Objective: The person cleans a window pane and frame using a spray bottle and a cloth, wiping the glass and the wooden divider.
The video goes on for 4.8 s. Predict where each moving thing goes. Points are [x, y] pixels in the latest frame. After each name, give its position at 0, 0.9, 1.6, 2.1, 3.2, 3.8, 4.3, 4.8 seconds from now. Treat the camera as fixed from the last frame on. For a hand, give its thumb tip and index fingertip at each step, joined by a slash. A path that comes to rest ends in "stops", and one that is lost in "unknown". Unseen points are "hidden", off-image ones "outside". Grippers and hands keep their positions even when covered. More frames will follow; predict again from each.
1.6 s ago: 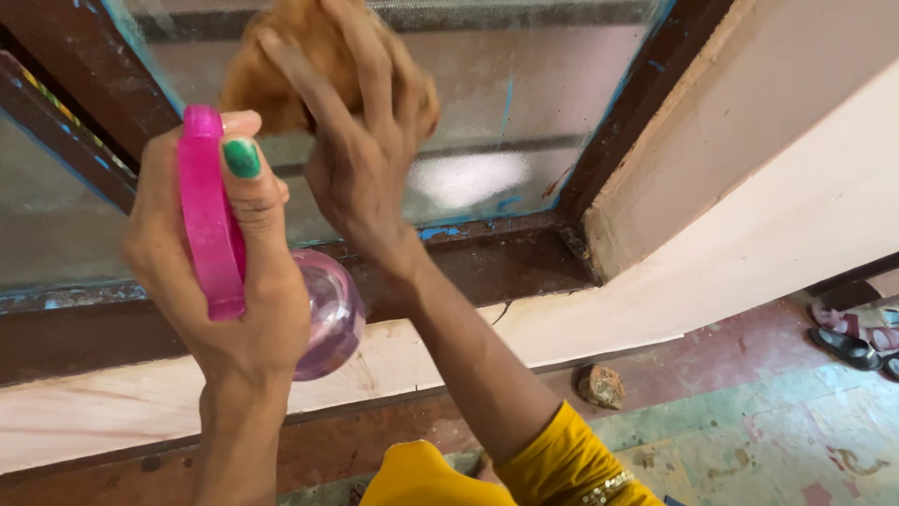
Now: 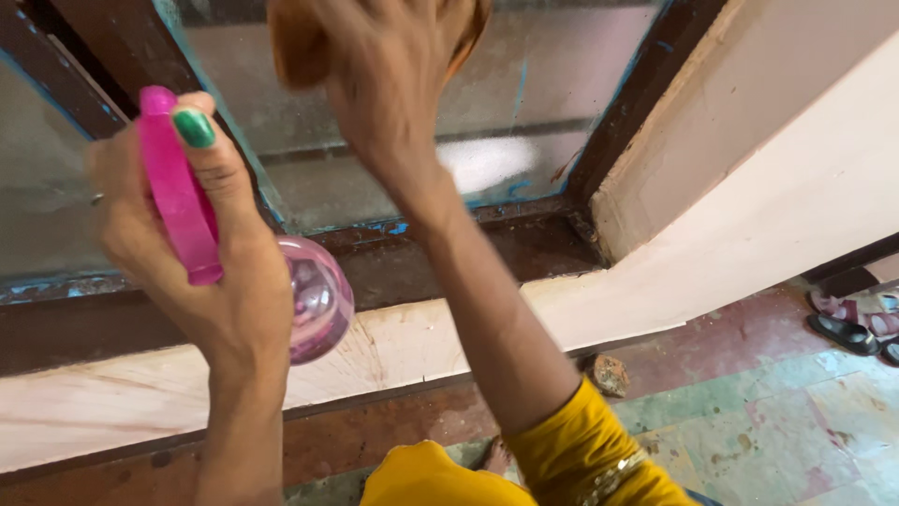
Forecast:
pink spray bottle: [211, 246] [409, 197] [403, 210] [301, 239] [191, 324] [313, 292] [434, 220] [487, 187]
orange-brown cloth: [372, 21] outside outside [405, 7] [246, 27] [420, 66] [535, 36] [549, 30]
left hand: [208, 159]/[232, 139] [431, 108]/[419, 102] [425, 106]/[410, 97] [300, 140]/[270, 153] [191, 215]/[170, 237] [330, 199]/[303, 218] [459, 140]/[430, 160] [510, 119]/[480, 137]
right hand: [339, 68]/[321, 47] [526, 10]/outside [502, 0]/outside [380, 9]/outside [223, 50]/outside [403, 80]/[364, 39] [530, 48]/[500, 11] [591, 20]/[580, 6]

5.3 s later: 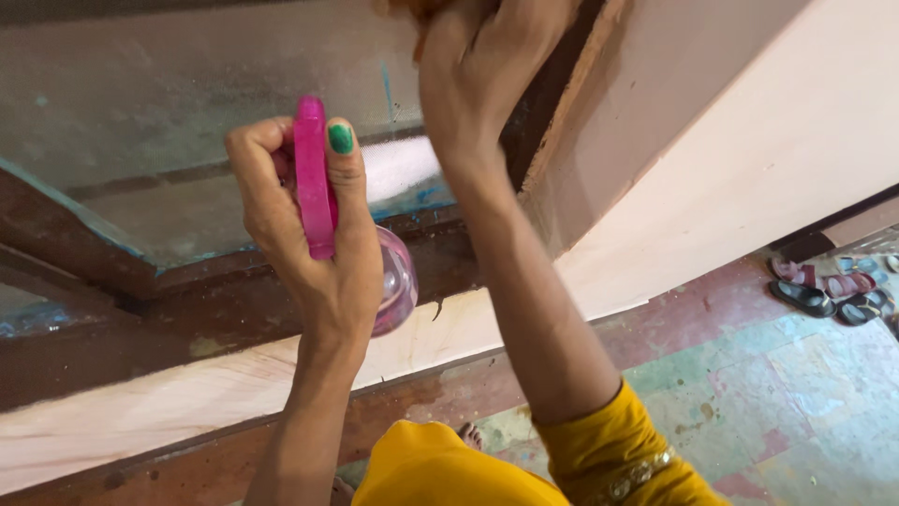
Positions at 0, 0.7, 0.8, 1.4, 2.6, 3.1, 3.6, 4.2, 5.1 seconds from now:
pink spray bottle: [326, 228] [361, 241] [344, 239] [329, 250] [248, 280] [293, 298] [339, 291] [321, 293] outside
orange-brown cloth: [428, 8] outside [483, 4] [462, 41] [319, 78] [356, 49] [352, 40] [347, 29] [88, 93]
left hand: [342, 136]/[320, 157] [394, 138]/[357, 162] [375, 144]/[342, 164] [353, 159]/[323, 175] [260, 195]/[240, 211] [307, 216]/[283, 224] [351, 214]/[330, 226] [327, 214]/[305, 228] outside
right hand: [472, 18]/outside [499, 2]/outside [488, 43]/outside [466, 67]/[503, 4] [324, 79]/[290, 21] [364, 50]/[340, 29] unknown

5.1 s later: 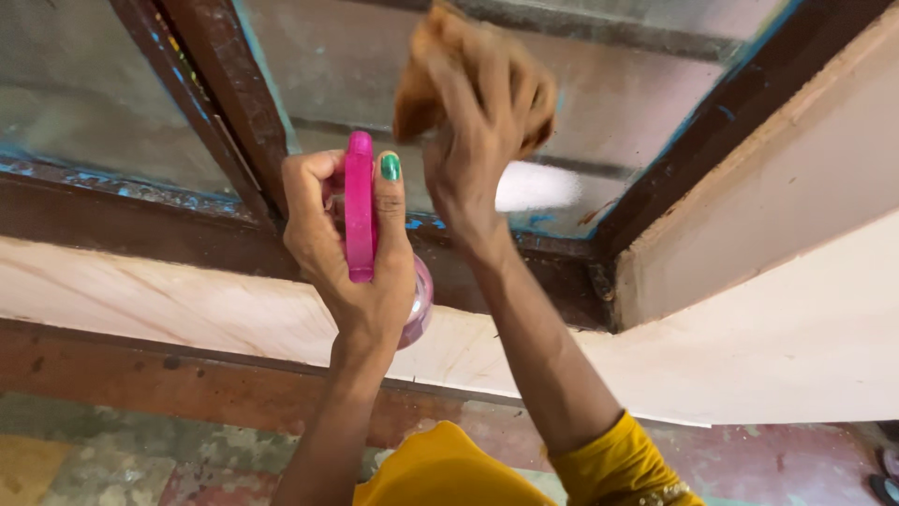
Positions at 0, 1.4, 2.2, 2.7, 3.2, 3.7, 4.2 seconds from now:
pink spray bottle: [364, 246] [81, 202] [115, 215] [232, 217] [331, 217] [403, 195] [412, 185]
orange-brown cloth: [471, 84] outside [264, 26] [371, 75] [453, 81] [540, 58] outside
left hand: [393, 163]/[362, 174] [120, 87]/[100, 114] [153, 120]/[138, 138] [268, 134]/[247, 146] [371, 144]/[339, 145] [447, 123]/[417, 126] [457, 116]/[429, 115]
right hand: [447, 87]/[436, 54] outside [203, 45]/outside [345, 90]/[300, 49] [418, 77]/[398, 45] [511, 61]/[501, 32] [609, 0]/outside

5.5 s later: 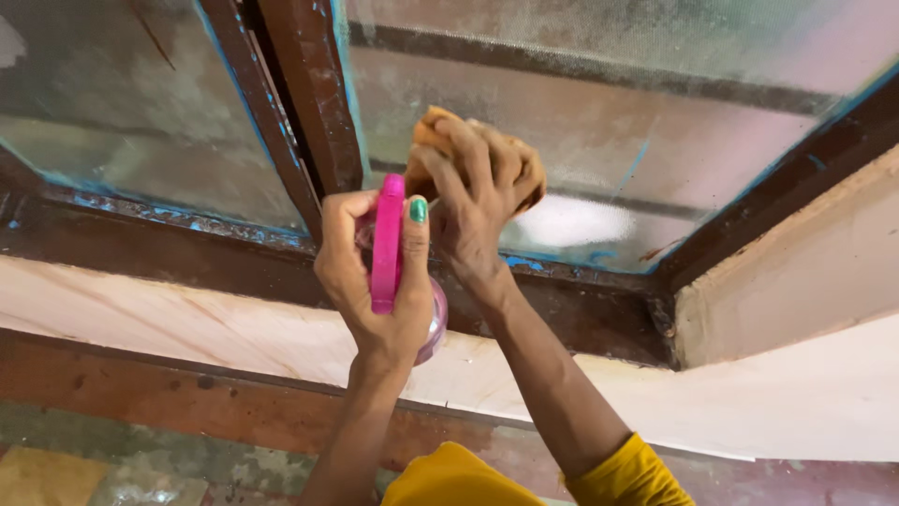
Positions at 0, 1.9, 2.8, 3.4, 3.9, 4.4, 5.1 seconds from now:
pink spray bottle: [388, 273] [371, 273] [499, 249] [565, 253] [628, 236] [662, 244] [672, 241]
orange-brown cloth: [475, 163] hidden [624, 111] [704, 98] [722, 123] [770, 137] [839, 102]
left hand: [418, 201]/[391, 206] [405, 204]/[380, 208] [546, 180]/[517, 189] [617, 196]/[585, 195] [687, 180]/[649, 185] [724, 195]/[688, 193] [725, 196]/[693, 194]

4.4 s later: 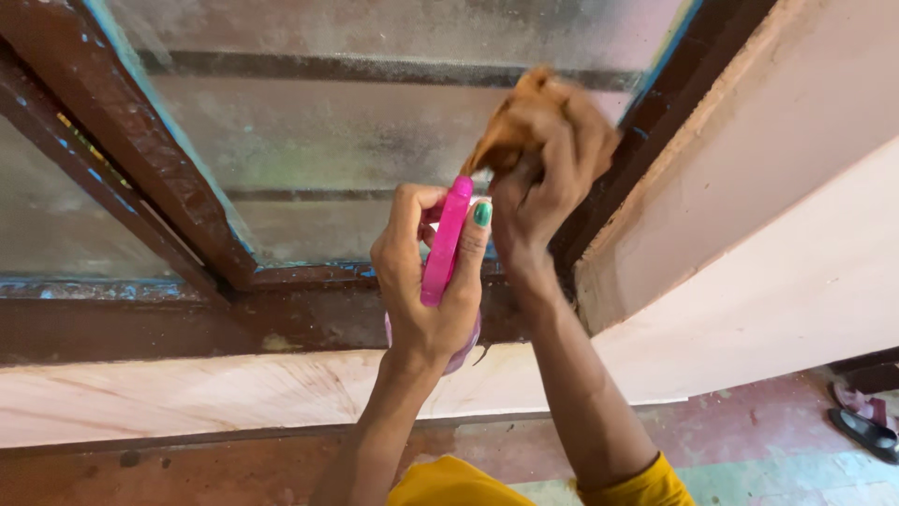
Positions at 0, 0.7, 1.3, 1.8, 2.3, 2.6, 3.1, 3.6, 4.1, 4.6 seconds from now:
pink spray bottle: [438, 273] [465, 262] [403, 270] [312, 286] [174, 315] [82, 367] outside outside [49, 444] [47, 473]
orange-brown cloth: [541, 126] [604, 77] [513, 76] [426, 60] [296, 99] [206, 130] [80, 159] [142, 233] [165, 265] [180, 237]
left hand: [487, 206]/[460, 206] [506, 202]/[481, 201] [436, 209]/[414, 211] [344, 209]/[320, 214] [195, 221]/[174, 232] [106, 261]/[82, 271] outside [6, 332]/outside [75, 354]/[51, 368] [83, 376]/[62, 388]
right hand: [537, 111]/[521, 102] [594, 94]/[629, 44] [500, 95]/[492, 53] [420, 90]/[397, 43] [291, 127]/[241, 82] [181, 153]/[134, 131] [43, 188]/outside [81, 296]/[71, 235] [91, 319]/[79, 260] [145, 269]/[101, 248]

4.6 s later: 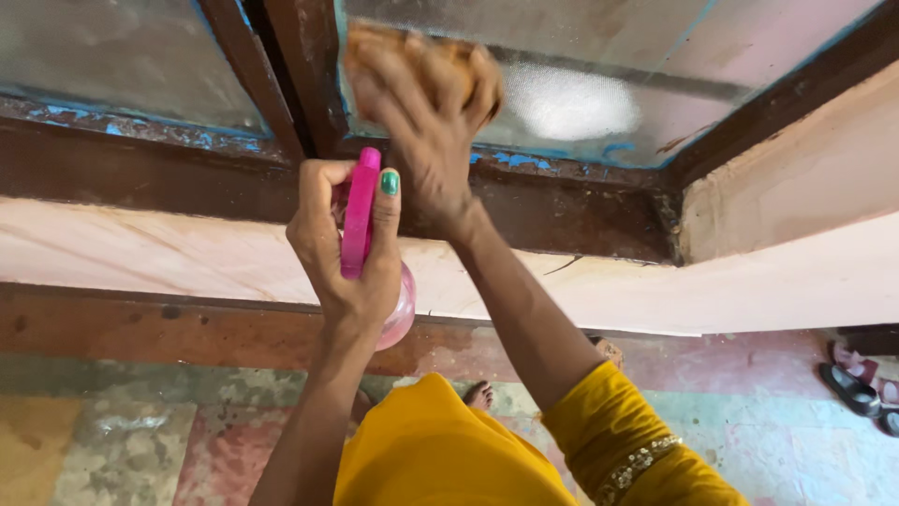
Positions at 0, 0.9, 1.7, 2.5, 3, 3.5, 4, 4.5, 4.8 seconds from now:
pink spray bottle: [357, 245] [411, 241] [420, 221] [392, 219] [418, 205] [489, 206] [522, 214] [531, 198] [513, 190]
orange-brown cloth: [421, 79] [539, 59] [546, 84] [472, 50] [435, 45] [490, 60] [567, 85] [560, 102] [599, 49]
left hand: [392, 172]/[366, 181] [454, 174]/[430, 181] [458, 157]/[432, 175] [428, 159]/[402, 166] [443, 151]/[412, 163] [512, 153]/[482, 167] [546, 154]/[517, 174] [562, 133]/[530, 152] [542, 122]/[509, 141]
right hand: [384, 106]/[361, 76] [478, 97]/[466, 68] [518, 100]/[503, 62] [415, 94]/[399, 52] [395, 114]/[371, 76] [446, 129]/[434, 99] [531, 119]/[518, 104] [521, 123]/[513, 110] [568, 76]/[553, 42]

